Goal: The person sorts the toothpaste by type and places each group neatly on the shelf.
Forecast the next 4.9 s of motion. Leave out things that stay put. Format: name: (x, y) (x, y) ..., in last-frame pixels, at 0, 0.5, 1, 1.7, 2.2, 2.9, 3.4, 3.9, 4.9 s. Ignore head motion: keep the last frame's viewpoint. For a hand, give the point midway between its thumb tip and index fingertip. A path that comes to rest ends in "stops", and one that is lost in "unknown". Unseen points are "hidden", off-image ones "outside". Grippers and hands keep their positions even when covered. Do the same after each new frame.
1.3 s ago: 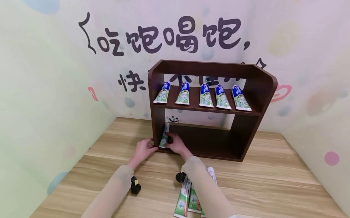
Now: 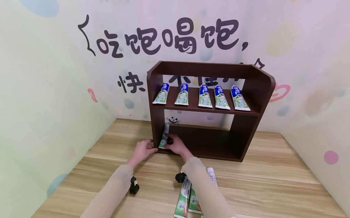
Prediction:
green and white toothpaste tube: (213, 180) (213, 180) (213, 180) (213, 180) (213, 180) (213, 180) (215, 192) stops
right hand: (164, 140) (172, 137) (187, 140) (204, 154) (210, 162) (208, 174) (209, 176) (208, 178) (211, 180)

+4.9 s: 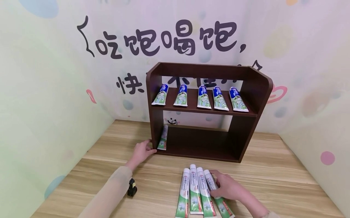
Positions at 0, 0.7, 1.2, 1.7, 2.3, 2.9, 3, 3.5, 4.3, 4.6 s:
green and white toothpaste tube: (215, 193) (216, 194) (216, 194) (216, 194) (216, 193) (216, 185) (215, 183) (207, 173) (191, 152) (186, 144)
right hand: (210, 181) (208, 181) (208, 181) (209, 183) (210, 184) (210, 175) (210, 174) (206, 167) (191, 147) (187, 140)

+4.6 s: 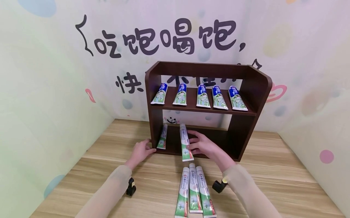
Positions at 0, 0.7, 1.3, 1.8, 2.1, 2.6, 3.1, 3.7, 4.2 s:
green and white toothpaste tube: (185, 143) (179, 131) (177, 129) (176, 137) stops
right hand: (186, 139) (181, 127) (177, 127) (175, 135) (175, 136) (173, 139) stops

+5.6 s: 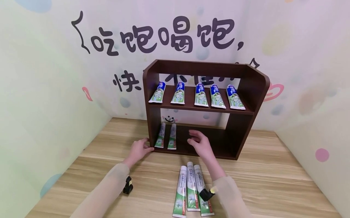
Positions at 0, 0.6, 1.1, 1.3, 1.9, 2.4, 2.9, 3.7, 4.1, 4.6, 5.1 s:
green and white toothpaste tube: (201, 189) (201, 189) (201, 189) (201, 189) (201, 189) (201, 189) (202, 191) (202, 192) (202, 191) (203, 184) (201, 174)
right hand: (188, 135) (197, 145) (201, 160) (201, 163) (200, 169) (200, 177) (198, 180) (198, 182) (199, 182) (200, 175) (200, 164)

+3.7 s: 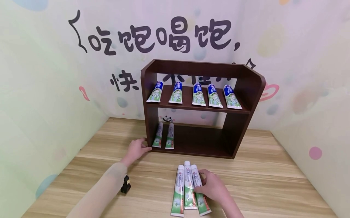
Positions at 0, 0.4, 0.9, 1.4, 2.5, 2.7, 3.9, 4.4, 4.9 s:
green and white toothpaste tube: (200, 190) (200, 189) (200, 182) (199, 172) (197, 159) (197, 156) (191, 145) (191, 137) (188, 132)
right hand: (196, 180) (196, 180) (198, 174) (197, 163) (196, 153) (197, 152) (193, 143) (193, 137) (190, 134)

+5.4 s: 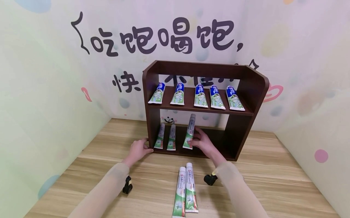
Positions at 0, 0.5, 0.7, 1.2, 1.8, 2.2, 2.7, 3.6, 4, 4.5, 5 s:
green and white toothpaste tube: (190, 132) (190, 135) (190, 136) (193, 138) (191, 139) stops
right hand: (191, 134) (192, 136) (192, 137) (193, 138) (192, 140) (190, 142) (188, 143) (188, 143) (188, 143) (190, 141) (190, 148)

